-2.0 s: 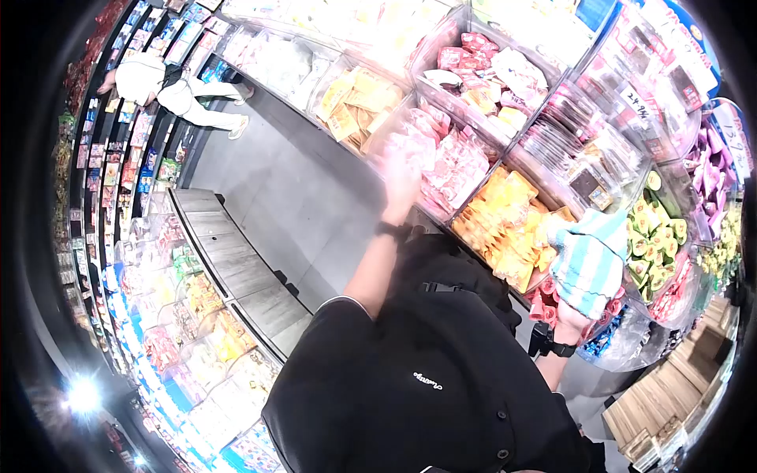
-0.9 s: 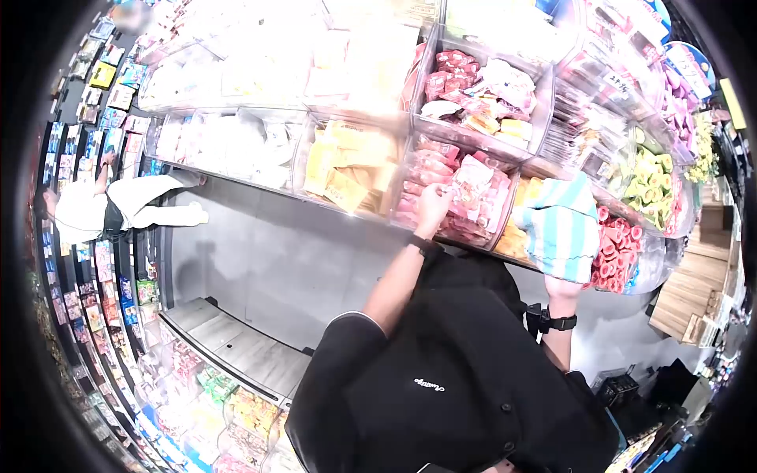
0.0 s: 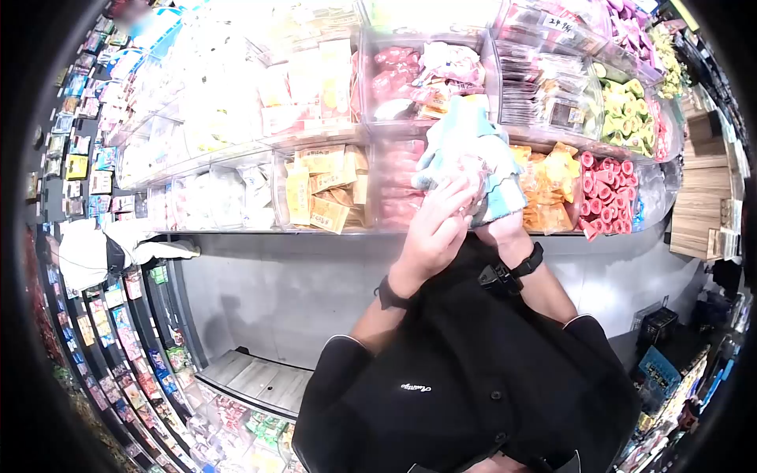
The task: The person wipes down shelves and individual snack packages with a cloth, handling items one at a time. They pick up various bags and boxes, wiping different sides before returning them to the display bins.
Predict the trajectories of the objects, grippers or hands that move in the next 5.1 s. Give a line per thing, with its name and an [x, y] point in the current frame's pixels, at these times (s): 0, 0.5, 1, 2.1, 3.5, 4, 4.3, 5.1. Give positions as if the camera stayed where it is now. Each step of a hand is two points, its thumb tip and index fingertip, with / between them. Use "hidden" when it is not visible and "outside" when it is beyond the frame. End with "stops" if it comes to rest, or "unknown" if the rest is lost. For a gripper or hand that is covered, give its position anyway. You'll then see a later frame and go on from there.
blue and white striped cloth: [483, 154] [493, 153] [482, 167] [530, 185] [549, 170] [544, 170] [527, 170] [431, 182]
pink snack packet: [467, 180] [465, 180] [444, 170] [500, 164] [447, 185] [453, 174] stops
left hand: [466, 215]/[461, 220] [441, 215]/[432, 196] [453, 194]/[438, 153] [502, 184]/[482, 156] [434, 189]/[430, 180] [403, 183]/[405, 175] [405, 186]/[409, 176] [302, 183]/[285, 171]
right hand: [505, 170]/[473, 152] [507, 175]/[487, 146] [452, 210]/[445, 187] [540, 174]/[515, 166] [587, 172]/[562, 157] [581, 173]/[556, 156] [569, 179]/[544, 157] [471, 191]/[458, 173]

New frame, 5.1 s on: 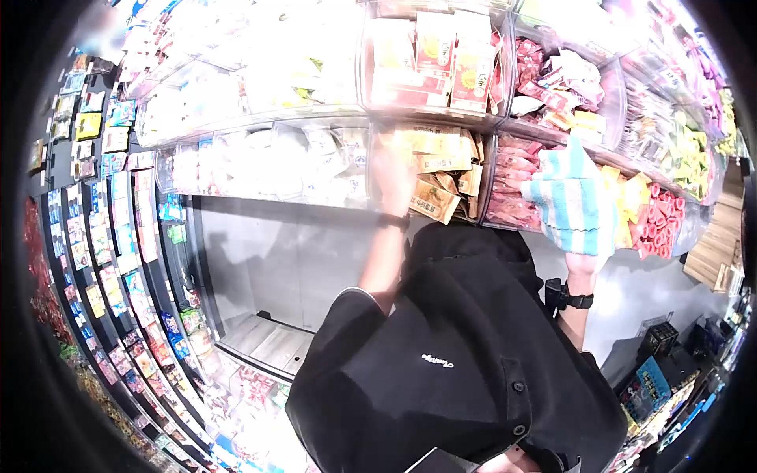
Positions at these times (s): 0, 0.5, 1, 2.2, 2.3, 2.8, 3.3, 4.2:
blue and white striped cloth: [571, 201] [550, 192] [494, 170] [505, 188] [503, 177] [489, 197] [518, 195] [630, 204]
tan snack packet: [433, 151] [422, 172] [474, 189] [480, 180] [479, 172] [469, 156] [499, 170] [628, 175]
left hand: [413, 163]/[395, 147] [411, 156]/[411, 131] [468, 201]/[464, 149] [483, 193]/[482, 144] [481, 185]/[480, 145] [467, 162]/[465, 132] [478, 159]/[475, 140] [542, 148]/[538, 135]
right hand: [610, 223]/[595, 200] [580, 222]/[562, 190] [476, 199]/[472, 166] [478, 217]/[477, 187] [478, 212]/[475, 184] [468, 226]/[464, 194] [523, 211]/[514, 174] [648, 211]/[634, 190]

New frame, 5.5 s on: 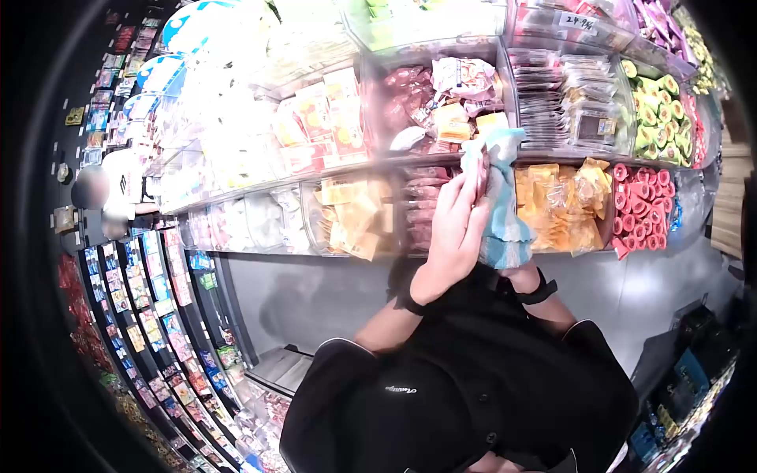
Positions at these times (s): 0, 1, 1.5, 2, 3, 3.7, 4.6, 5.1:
blue and white striped cloth: [504, 201] [504, 188] [496, 204] [555, 208] [546, 215] [491, 190] [511, 203] [429, 233]
dark red snack packet: [483, 173] [471, 180] [452, 184] [412, 106] [421, 112] [421, 112] hidden hidden
small white snack packet: [408, 138] [408, 138] [408, 138] [409, 135] [411, 128] [472, 198] [406, 117] [399, 130]
left hand: [485, 203]/[481, 169] [473, 189]/[481, 182] [439, 147]/[446, 150] [405, 100]/[391, 91] [417, 132]/[409, 112] [476, 221]/[459, 176] [399, 138]/[381, 121] [348, 132]/[330, 123]
right hand: [518, 199]/[497, 187] [485, 235]/[489, 198] [480, 241]/[474, 217] [541, 227]/[541, 212] [537, 239]/[538, 223] [465, 223]/[466, 196] [506, 238]/[514, 217] [428, 259]/[442, 237]

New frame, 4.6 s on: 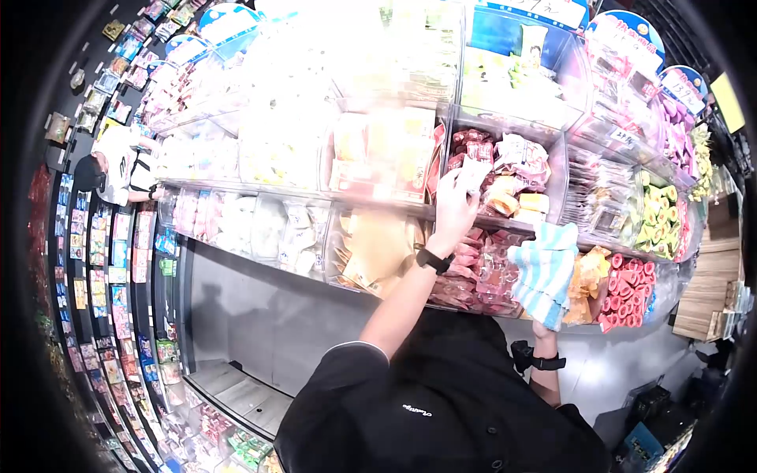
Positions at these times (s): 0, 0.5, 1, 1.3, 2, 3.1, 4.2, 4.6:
blue and white striped cloth: [545, 272] [488, 284] [440, 295] [435, 289] [392, 280] [342, 290] [374, 294] [355, 279]
red and cream snack packet: [410, 163] [410, 163] [398, 161] [392, 159] [333, 229] [308, 259] [306, 251] [335, 255]
left hand: [475, 193]/[467, 172] [416, 170]/[398, 154] [401, 166]/[395, 156] [391, 165]/[386, 145] [314, 217]/[325, 202] [288, 245]/[318, 229] [293, 245]/[308, 226] [299, 274]/[333, 244]
right hand: [536, 300]/[544, 284] [485, 307]/[497, 290] [449, 319]/[457, 299] [438, 318]/[450, 295] [369, 289]/[390, 270] [322, 295]/[323, 278] [355, 301]/[366, 281] [334, 282]/[342, 261]

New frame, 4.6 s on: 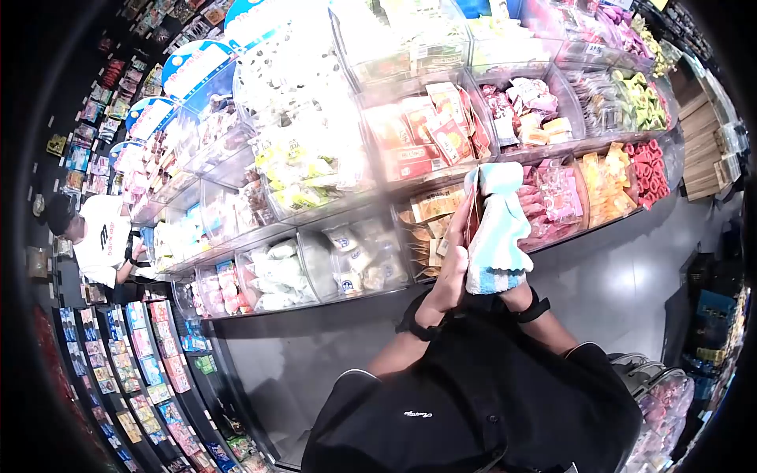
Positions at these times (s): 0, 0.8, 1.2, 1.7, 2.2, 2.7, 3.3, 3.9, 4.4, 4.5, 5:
blue and white striped cloth: [497, 229] [525, 187] [543, 179] [571, 191] [557, 180] [511, 222] [395, 251] [364, 244] [358, 239] [372, 234] [438, 248]
red and cream snack packet: [473, 213] [491, 176] [474, 156] [448, 130] stops
yellow and white snack packet: hidden hidden hidden hidden hidden [287, 196] [303, 231] [305, 242] [323, 259] [327, 260] [285, 186]
left hand: [459, 243]/[465, 203] [495, 181]/[500, 166] [492, 161]/[475, 148] [444, 139]/[423, 123] [384, 190]/[374, 178] [306, 205]/[291, 190] [304, 247]/[297, 222] [307, 272]/[307, 238] [341, 276]/[326, 240] [339, 274]/[327, 241] [296, 194]/[287, 182]
right hand: [475, 246]/[475, 220] [514, 214]/[507, 195] [539, 199]/[531, 182] [567, 216]/[565, 202] [570, 206]/[561, 195] [523, 246]/[523, 235] [379, 276]/[386, 252] [344, 268]/[337, 243] [344, 268]/[345, 237] [358, 257]/[363, 231] [480, 264]/[457, 235]

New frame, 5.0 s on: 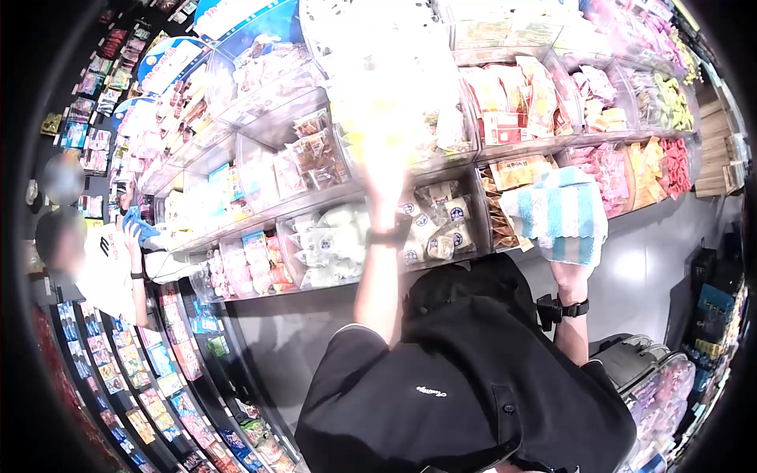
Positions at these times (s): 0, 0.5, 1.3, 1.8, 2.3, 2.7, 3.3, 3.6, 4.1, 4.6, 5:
blue and white striped cloth: [559, 215] [571, 232] [608, 259] [614, 275] [617, 268] [620, 256] [598, 238] [598, 227] [560, 218] [579, 222] [568, 219]
clear-wrapped pale cake: hidden hidden hidden hidden hidden hidden [434, 231] [439, 220] [540, 222] [546, 224] [541, 238]
left hand: [399, 146]/[388, 132] [397, 143]/[393, 127] [399, 163]/[401, 150] [450, 246]/[441, 231] [459, 253]/[450, 251] [448, 232]/[442, 234] [452, 244]/[447, 240] [449, 234]/[447, 228] [556, 247]/[552, 214] [534, 254]/[533, 192] [545, 237]/[540, 199]
right hand: [599, 232]/[579, 204] [607, 249]/[590, 224] [634, 275]/[622, 254] [640, 284]/[628, 266] [643, 276]/[631, 259] [645, 271]/[633, 249] [626, 253]/[611, 231] [625, 243]/[608, 218] [544, 231]/[551, 201] [550, 242]/[554, 207] [538, 246]/[545, 211]

